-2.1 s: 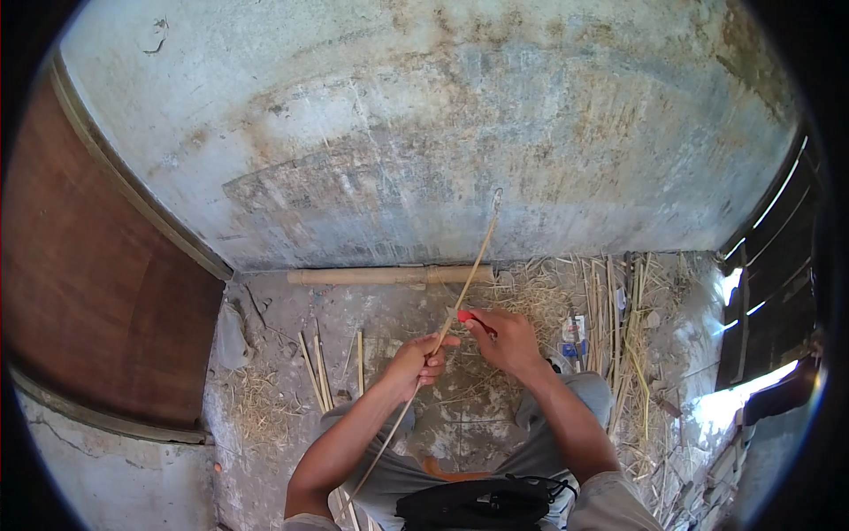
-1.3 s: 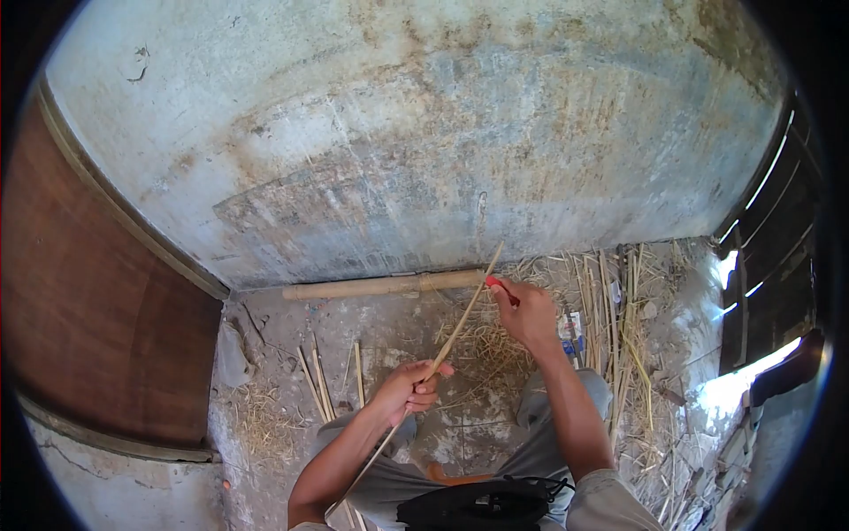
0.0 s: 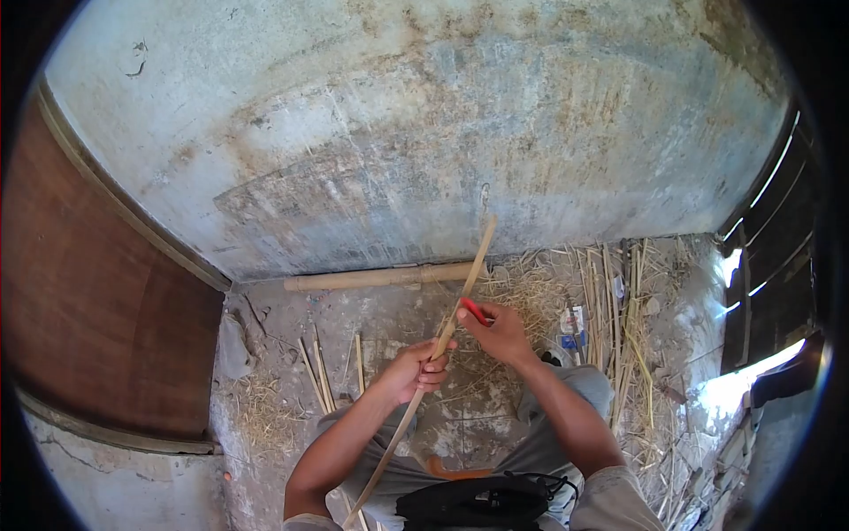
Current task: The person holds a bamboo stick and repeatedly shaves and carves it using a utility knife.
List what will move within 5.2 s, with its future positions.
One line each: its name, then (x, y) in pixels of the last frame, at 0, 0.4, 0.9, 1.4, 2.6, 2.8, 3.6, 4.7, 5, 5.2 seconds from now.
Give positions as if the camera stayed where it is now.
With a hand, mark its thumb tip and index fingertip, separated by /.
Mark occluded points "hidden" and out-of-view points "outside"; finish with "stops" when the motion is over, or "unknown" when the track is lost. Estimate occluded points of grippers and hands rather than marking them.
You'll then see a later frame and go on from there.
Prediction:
long thin bamboo strip: (435, 357) (444, 365) (447, 364) (448, 364) (451, 352) (456, 349) (471, 355) (455, 338) (446, 345) (439, 346)
red utility knife: (474, 311) (477, 309) (481, 304) (484, 302) (483, 305) (493, 298) (512, 312) (506, 310) (482, 331) (475, 335)
left hand: (435, 340)/(453, 347) (450, 344)/(448, 347) (447, 346)/(452, 342) (452, 346)/(456, 342) (444, 381)/(451, 376) (437, 405)/(442, 404) (460, 381)/(467, 393) (452, 341)/(465, 344) (445, 346)/(458, 347) (436, 349)/(451, 354)
right hand: (465, 309)/(464, 311) (462, 316)/(467, 325) (466, 312)/(463, 316) (468, 311)/(468, 316) (462, 315)/(467, 324) (470, 307)/(475, 317) (489, 321)/(489, 330) (504, 316)/(507, 304) (485, 339)/(485, 320) (479, 339)/(478, 330)

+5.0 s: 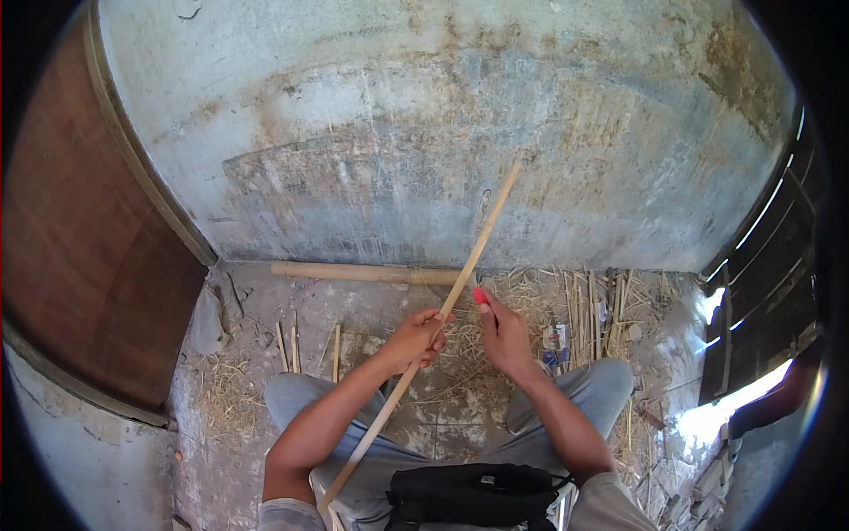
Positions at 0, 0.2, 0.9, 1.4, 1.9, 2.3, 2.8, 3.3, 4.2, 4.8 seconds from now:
long thin bamboo strip: (442, 316) (436, 315) (438, 306) (439, 311) (438, 315) (439, 319) (439, 320) (448, 335) (452, 344) (450, 332)
red utility knife: (482, 300) (473, 307) (473, 291) (460, 315) (460, 313) (468, 303) (472, 296) (503, 280) (533, 270) (519, 274)
left hand: (441, 315)/(453, 320) (433, 317)/(446, 325) (431, 316)/(444, 326) (434, 317)/(446, 329) (433, 324)/(440, 338) (437, 328)/(441, 343) (436, 330)/(440, 341) (444, 344)/(446, 359) (439, 366)/(435, 373) (433, 353)/(434, 368)
right hand: (485, 306)/(485, 292) (477, 309)/(475, 304) (473, 294)/(473, 286) (457, 317)/(457, 306) (456, 317)/(463, 307) (461, 309)/(468, 303) (470, 299)/(476, 293) (502, 285)/(506, 279) (531, 272)/(534, 277) (507, 272)/(503, 280)

